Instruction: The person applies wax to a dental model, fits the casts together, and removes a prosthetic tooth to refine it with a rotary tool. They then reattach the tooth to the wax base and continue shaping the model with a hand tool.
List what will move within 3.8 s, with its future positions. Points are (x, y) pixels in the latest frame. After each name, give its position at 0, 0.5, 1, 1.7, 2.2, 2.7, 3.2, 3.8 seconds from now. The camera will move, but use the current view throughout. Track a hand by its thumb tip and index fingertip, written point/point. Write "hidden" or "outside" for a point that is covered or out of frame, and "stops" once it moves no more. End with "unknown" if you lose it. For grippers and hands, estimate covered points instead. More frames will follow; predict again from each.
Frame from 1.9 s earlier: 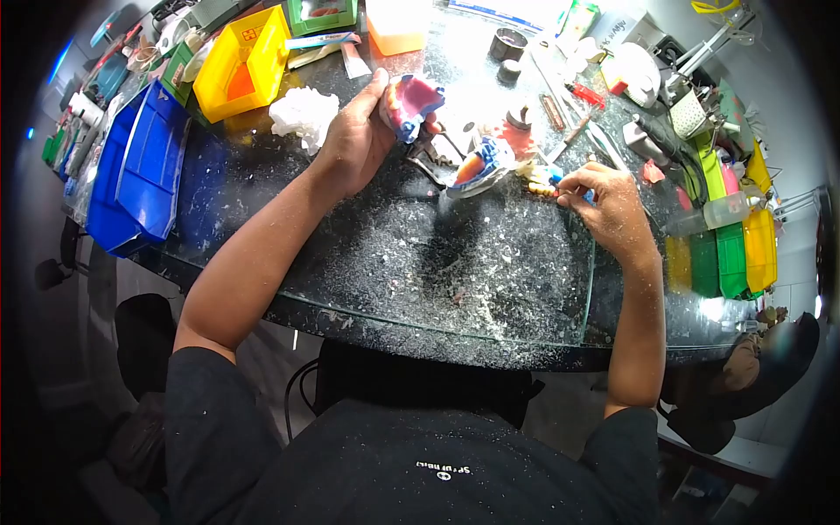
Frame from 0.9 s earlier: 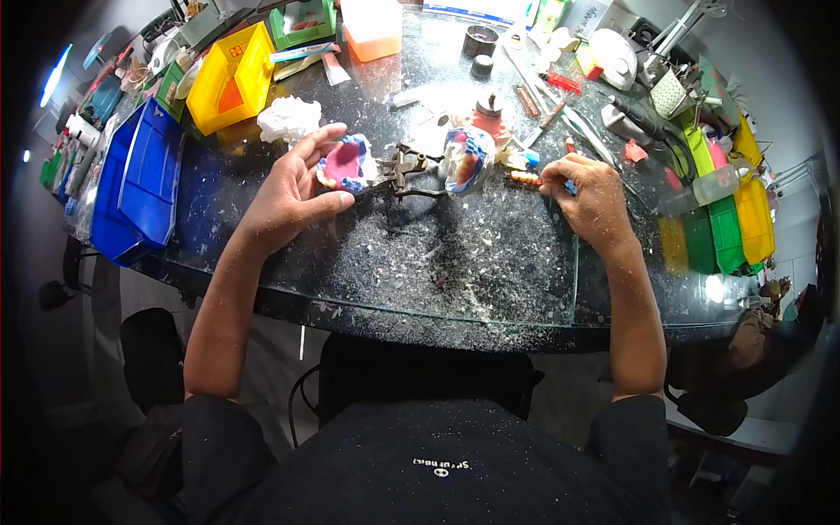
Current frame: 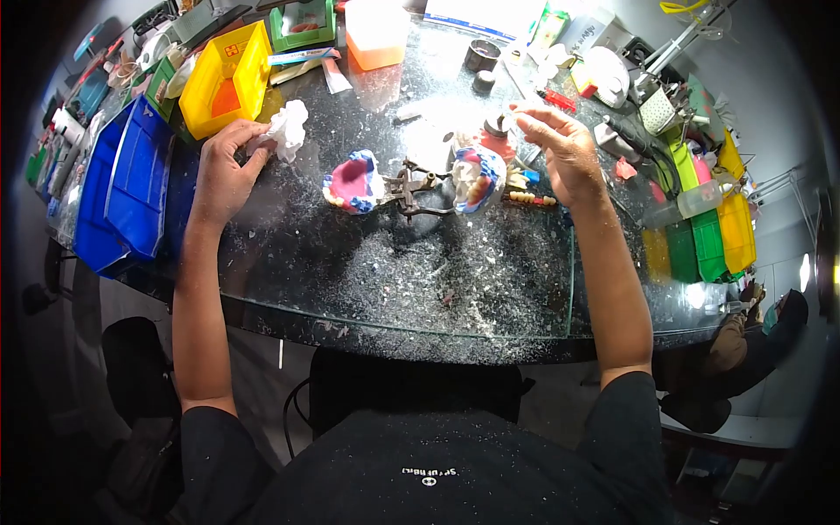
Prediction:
metal articulator with dental casts: (412, 184) (412, 184) (412, 184) (412, 184) (412, 184) (414, 184) (395, 203) (396, 197)
crumpled white tissue: (285, 130) (284, 117) (391, 280) (367, 291) (287, 220) (232, 159) stops
small prosthetic tooth: (512, 113) (507, 110) hidden hidden (467, 268) (487, 256) (409, 244) (376, 239)
left hand: (266, 146)/(266, 131) (273, 137)/(272, 122) (380, 309)/(394, 294) (389, 317)/(384, 318) (278, 235)/(274, 226) (351, 229)/(360, 144) (371, 262)/(357, 170) (377, 262)/(362, 167)
right hand: (524, 123)/(516, 113) (521, 117)/(512, 108) (416, 311)/(417, 292) (411, 331)/(390, 307) (475, 282)/(473, 260) (484, 271)/(483, 240) (409, 260)/(412, 233) (378, 256)/(377, 234)

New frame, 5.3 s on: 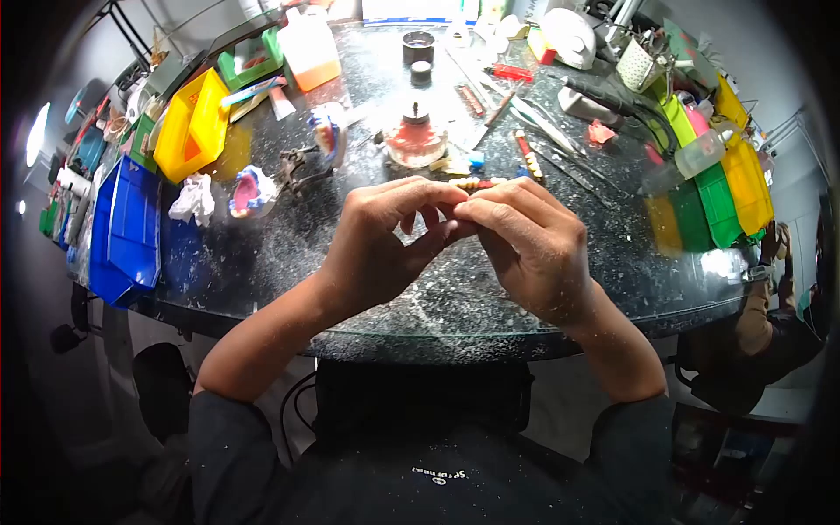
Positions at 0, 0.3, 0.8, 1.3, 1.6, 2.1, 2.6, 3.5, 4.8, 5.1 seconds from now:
small prosthetic tooth: (455, 213) (466, 220) (443, 196) (435, 179) (451, 186) (446, 193) (445, 202) (447, 213) (445, 205) (440, 205)
rotary tool handpiece: (604, 91) (604, 91) (595, 90) (532, 144) (505, 224) (497, 243) (490, 193) (490, 218) (489, 215) (486, 209)
left hand: (459, 225)/(465, 198) (465, 234)/(466, 219) (432, 202)/(439, 185) (421, 183)/(437, 171) (440, 196)/(461, 187) (443, 210)/(450, 195) (447, 212)/(441, 193) (443, 218)/(445, 197) (443, 212)/(442, 191) (438, 209)/(436, 188)
right hand: (472, 226)/(466, 210) (480, 230)/(478, 221) (594, 93)/(581, 70) (508, 146)/(493, 122) (466, 195)/(454, 180) (470, 223)/(443, 179) (457, 221)/(472, 187) (445, 243)/(498, 227) (443, 241)/(489, 221) (437, 234)/(487, 217)

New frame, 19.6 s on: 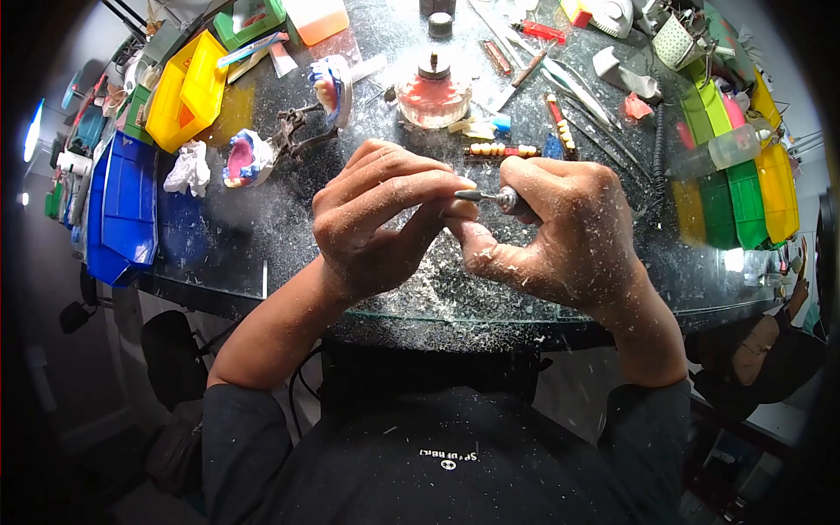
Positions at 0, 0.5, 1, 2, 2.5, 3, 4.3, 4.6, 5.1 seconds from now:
small prosthetic tooth: (467, 192) (469, 191) (468, 192) (465, 195) (465, 192) (467, 194) (462, 197) (462, 195) (453, 172)
rotary tool handpiece: (517, 202) (519, 205) (518, 206) (526, 203) (522, 204) (519, 207) (526, 204) (525, 203) (589, 158)
left hand: (462, 202)/(461, 182) (464, 203)/(459, 181) (465, 202)/(459, 179) (465, 202)/(459, 178) (460, 201)/(454, 179) (463, 206)/(460, 183) (468, 209)/(458, 179) (467, 210)/(458, 181) (464, 187)/(455, 165)
right hand: (463, 237)/(522, 208) (463, 238)/(525, 211) (461, 237)/(527, 212) (457, 233)/(528, 211) (458, 237)/(523, 213) (458, 239)/(527, 213) (455, 239)/(528, 213) (459, 239)/(530, 212) (520, 179)/(577, 172)

